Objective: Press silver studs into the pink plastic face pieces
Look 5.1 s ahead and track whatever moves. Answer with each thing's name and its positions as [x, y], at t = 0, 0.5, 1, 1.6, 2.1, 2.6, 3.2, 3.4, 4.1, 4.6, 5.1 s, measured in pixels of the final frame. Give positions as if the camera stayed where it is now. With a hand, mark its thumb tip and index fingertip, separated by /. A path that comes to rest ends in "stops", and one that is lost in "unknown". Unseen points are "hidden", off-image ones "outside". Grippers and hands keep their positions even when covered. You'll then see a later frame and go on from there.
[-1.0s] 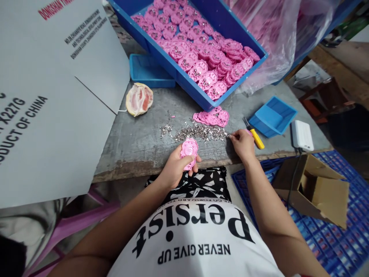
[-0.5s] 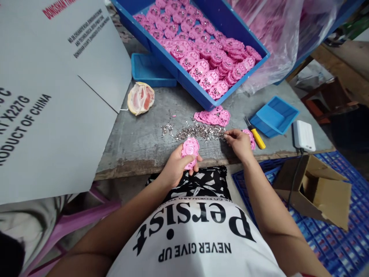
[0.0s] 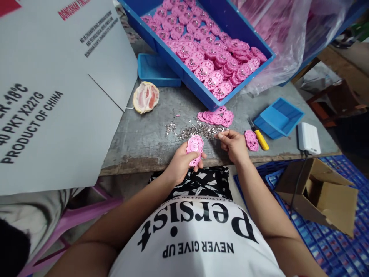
pink plastic face piece: [195, 150] [192, 145] [190, 141] [189, 141] [194, 145] [194, 148] [194, 149] [194, 149] [193, 147] [195, 149] [191, 148]
small silver stud: [219, 136] [207, 142] [204, 145] [202, 150] [206, 148] [202, 150] [201, 150] [201, 150] hidden hidden hidden
left hand: [202, 154]/[199, 146] [200, 149]/[197, 142] [202, 147]/[195, 141] [202, 149]/[193, 143] [197, 148]/[198, 134] [204, 159]/[196, 139] [204, 161]/[197, 141] [205, 160]/[197, 140] [199, 154]/[196, 136] [198, 155]/[197, 142] [196, 151]/[196, 142]
right hand: [217, 134]/[219, 136] [207, 144]/[206, 139] [207, 149]/[202, 140] [201, 150]/[204, 150] [206, 147]/[208, 151] [201, 151]/[204, 154] [201, 151]/[204, 154] [200, 150]/[203, 152] [225, 146]/[226, 146] [232, 137]/[231, 136] [235, 141]/[232, 140]

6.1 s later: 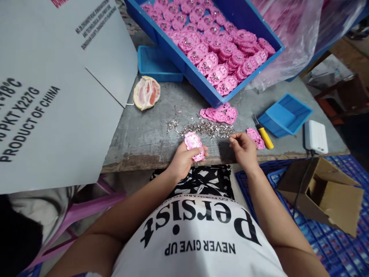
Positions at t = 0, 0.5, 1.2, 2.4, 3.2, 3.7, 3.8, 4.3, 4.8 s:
pink plastic face piece: [194, 146] [199, 144] [199, 145] [202, 144] [189, 147] [175, 144] [174, 144] stops
left hand: [206, 149]/[201, 141] [215, 148]/[206, 140] [215, 150]/[206, 140] [217, 152]/[207, 143] [184, 131]/[195, 142] [170, 133]/[178, 139] stops
right hand: [230, 139]/[230, 139] [214, 148]/[210, 150] [214, 150]/[208, 146] [214, 149]/[217, 155] [232, 140]/[231, 142] [211, 123]/[210, 124] [198, 120]/[196, 120] [196, 118]/[192, 118] [193, 116]/[191, 116]

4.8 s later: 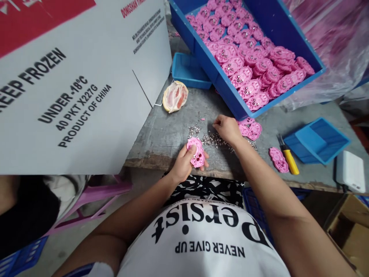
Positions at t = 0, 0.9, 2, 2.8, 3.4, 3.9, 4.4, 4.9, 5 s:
pink plastic face piece: [196, 152] [193, 151] [195, 153] [195, 150] [205, 149] [201, 147] [211, 155] [209, 149] [210, 149]
left hand: [197, 144]/[200, 145] [191, 143]/[199, 145] [203, 150]/[201, 146] [209, 152]/[200, 147] [215, 157]/[210, 148] [207, 155]/[206, 144] [218, 163]/[217, 152] [217, 156]/[215, 146] [218, 156]/[215, 146]
right hand: [216, 125]/[214, 125] [221, 149]/[218, 152] [225, 146]/[225, 149] [217, 153]/[218, 156] [225, 157]/[220, 153] [235, 157]/[229, 154] [230, 160]/[223, 155] [231, 162]/[221, 154] [235, 162]/[227, 156]

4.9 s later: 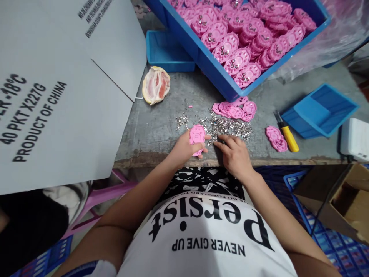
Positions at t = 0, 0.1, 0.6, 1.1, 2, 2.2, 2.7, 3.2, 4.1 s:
pink plastic face piece: [198, 139] [199, 139] [198, 136] [191, 135] [195, 142] [194, 142] [194, 142] [194, 141] [205, 144]
small silver stud: hidden hidden hidden hidden hidden [229, 140] [238, 140] [236, 141] [218, 151]
left hand: [206, 146]/[204, 135] [207, 145]/[205, 135] [205, 143]/[204, 132] [202, 140]/[198, 130] [207, 147]/[201, 138] [206, 146]/[201, 138] [206, 146]/[200, 138] [205, 146]/[199, 138] [218, 153]/[211, 144]
right hand: [224, 149]/[214, 142] [229, 148]/[219, 143] [236, 141]/[233, 138] [238, 141]/[235, 140] [238, 143]/[232, 140] [232, 141]/[229, 139] [242, 142]/[236, 140] [239, 141]/[239, 140] [218, 152]/[217, 149]

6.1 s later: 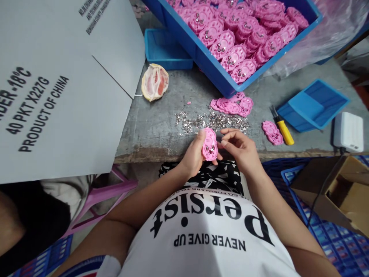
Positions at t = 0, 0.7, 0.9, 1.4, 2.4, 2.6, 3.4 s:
pink plastic face piece: [209, 145] [202, 140] [200, 140] [198, 139] [203, 139] stops
small silver stud: hidden hidden hidden [223, 143] [214, 145] [216, 146] [222, 143]
left hand: [211, 132]/[217, 137] [211, 145]/[205, 135] [211, 145]/[204, 135] [209, 144]/[202, 136] [215, 147]/[207, 136] [216, 148]/[208, 136] [210, 141]/[212, 125]
right hand: [221, 141]/[224, 141] [227, 134]/[224, 136] [226, 134]/[224, 138] [225, 143]/[225, 145] [218, 146]/[212, 145] [217, 147]/[215, 144] [222, 142]/[225, 147]

